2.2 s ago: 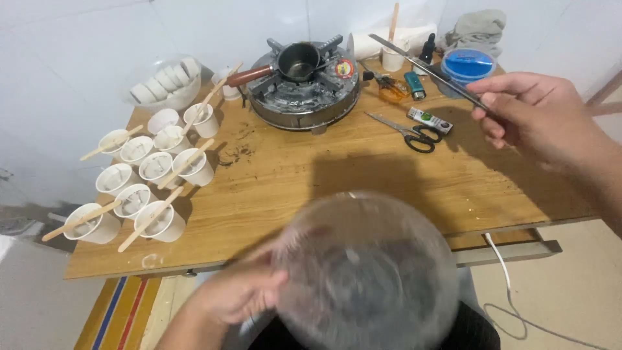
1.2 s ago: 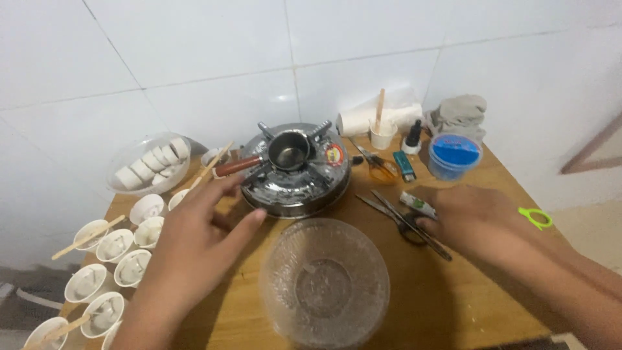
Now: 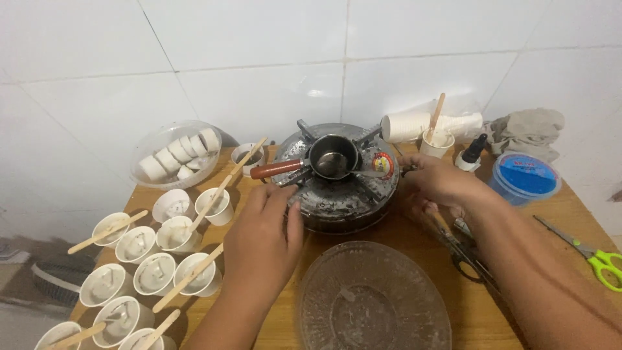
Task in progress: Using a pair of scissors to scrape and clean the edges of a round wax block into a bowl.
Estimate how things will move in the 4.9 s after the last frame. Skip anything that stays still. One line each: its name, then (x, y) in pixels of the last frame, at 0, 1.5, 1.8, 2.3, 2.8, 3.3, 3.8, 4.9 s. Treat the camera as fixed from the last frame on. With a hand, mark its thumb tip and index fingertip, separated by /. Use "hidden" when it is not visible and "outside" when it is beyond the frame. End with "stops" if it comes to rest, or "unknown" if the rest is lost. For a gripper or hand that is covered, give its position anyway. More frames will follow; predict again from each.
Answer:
round white wax block: (153, 168) (153, 168) hidden hidden hidden hidden (159, 108) (365, 247)
left hand: (295, 206)/(295, 188) (243, 224)/(241, 206) (137, 170)/(142, 158) (137, 149)/(149, 149) (149, 175)/(138, 158) (163, 176)/(129, 129) (183, 126)/(136, 63) (346, 252)/(371, 208)
right hand: (401, 187)/(387, 176) (443, 203)/(434, 188) (422, 227)/(428, 238) (412, 246)/(409, 236) (416, 239)/(409, 230) (419, 236)/(413, 227) (426, 228)/(432, 230) (454, 195)/(457, 182)

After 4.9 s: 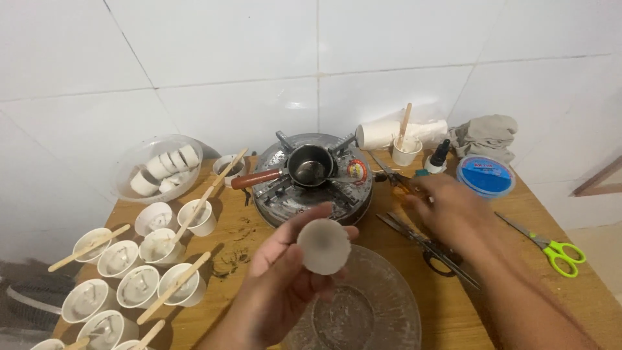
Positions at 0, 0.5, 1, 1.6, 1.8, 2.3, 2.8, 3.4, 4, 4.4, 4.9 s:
round white wax block: (324, 246) (322, 246) (329, 253) (323, 244) (325, 243) (322, 241) (315, 235) (328, 242) (338, 251) stops
orange-handled scissors: (397, 179) (396, 189) (393, 201) (402, 199) (400, 202) (439, 205) (394, 240) (426, 223) (379, 259) (378, 259) (383, 261)
left hand: (299, 248)/(327, 211) (299, 248)/(326, 217) (311, 269)/(315, 220) (296, 245)/(321, 222) (300, 242)/(323, 220) (297, 237)/(332, 231) (293, 234)/(318, 229) (328, 258)/(317, 221) (356, 286)/(321, 244) (360, 286)/(326, 245) (353, 286)/(323, 237)
right hand: (409, 198)/(413, 186) (398, 211)/(407, 210) (396, 210)/(414, 208) (396, 219)/(412, 222) (399, 221)/(411, 219) (427, 225)/(431, 202) (385, 277)/(396, 255) (385, 246)/(394, 216) (361, 280)/(372, 254) (363, 276)/(373, 254) (369, 272)/(380, 264)

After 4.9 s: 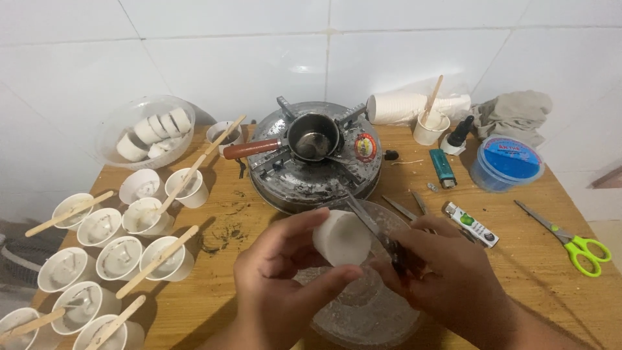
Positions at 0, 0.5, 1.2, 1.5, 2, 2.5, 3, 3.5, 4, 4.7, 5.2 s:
round white wax block: (343, 238) (346, 241) (337, 239) (338, 242) (337, 246) (334, 245) (328, 241) (327, 243) (325, 246) stops
left hand: (355, 277)/(323, 218) (351, 277)/(332, 218) (346, 275)/(323, 205) (347, 277)/(327, 209) (340, 285)/(324, 210) (334, 277)/(325, 208) (317, 267)/(316, 199) (330, 273)/(320, 202) (313, 269)/(323, 202) (330, 272)/(306, 194) (315, 281)/(317, 210)
right hand: (374, 259)/(388, 250) (368, 273)/(385, 247) (373, 265)/(386, 253) (369, 271)/(383, 254) (379, 267)/(393, 258) (374, 270)/(388, 261) (378, 265)/(401, 271) (378, 266)/(390, 263) (380, 268)/(391, 270) (378, 272)/(385, 263) (383, 270)/(399, 273)

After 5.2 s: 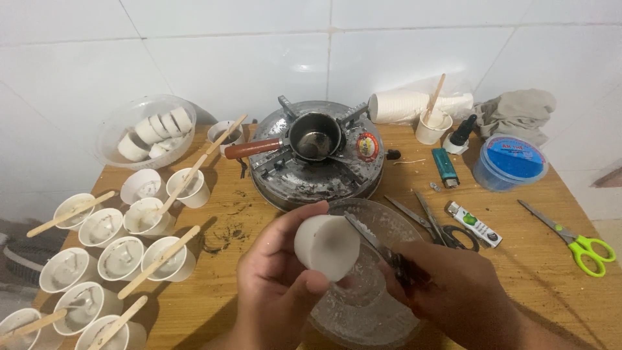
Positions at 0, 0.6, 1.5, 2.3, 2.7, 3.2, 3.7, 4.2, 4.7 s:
left hand: (320, 283)/(320, 210) (323, 282)/(306, 195) (342, 279)/(305, 195) (332, 273)/(304, 198) (343, 270)/(309, 205) (333, 269)/(313, 201) (325, 273)/(301, 202) (340, 286)/(310, 210) (331, 276)/(311, 207)

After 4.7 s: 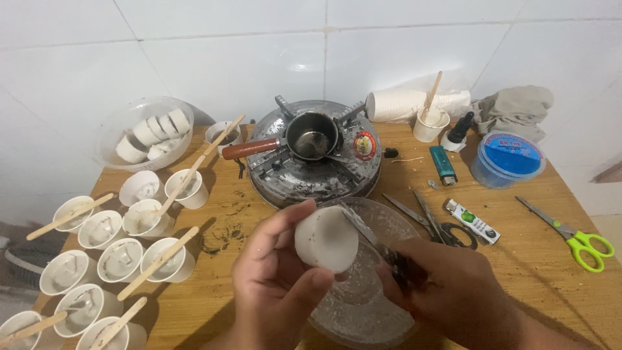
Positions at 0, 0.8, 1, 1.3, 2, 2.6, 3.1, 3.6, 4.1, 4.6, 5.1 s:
left hand: (326, 276)/(307, 207) (322, 270)/(302, 203) (344, 283)/(318, 214) (341, 280)/(314, 208) (338, 275)/(321, 204) (339, 269)/(321, 211) (334, 266)/(327, 203) (342, 271)/(328, 202) (336, 263)/(328, 200) (332, 265)/(315, 195) (333, 267)/(318, 200)
right hand: (384, 271)/(395, 269) (383, 267)/(400, 274) (385, 273)/(393, 269) (385, 266)/(402, 272) (384, 274)/(397, 274) (385, 268)/(403, 273) (391, 263)/(408, 269) (387, 264)/(405, 271) (387, 262)/(404, 271) (388, 265)/(408, 272) (386, 266)/(404, 269)

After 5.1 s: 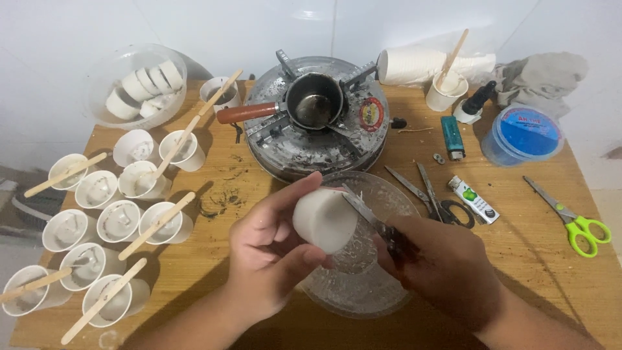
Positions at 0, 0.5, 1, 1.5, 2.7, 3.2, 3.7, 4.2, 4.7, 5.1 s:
left hand: (324, 253)/(314, 181) (312, 245)/(309, 183) (319, 249)/(307, 176) (321, 252)/(310, 189) (295, 227)/(312, 197) (332, 262)/(317, 184) (317, 256)/(311, 178) (329, 260)/(309, 196) (321, 262)/(308, 192) (321, 259)/(319, 186)
right hand: (379, 243)/(396, 246) (382, 242)/(391, 241) (379, 242)/(393, 250) (380, 246)/(382, 233) (375, 246)/(380, 239) (376, 247)/(396, 252) (378, 247)/(382, 240) (374, 247)/(385, 245) (385, 250)/(382, 236) (377, 248)/(397, 255)

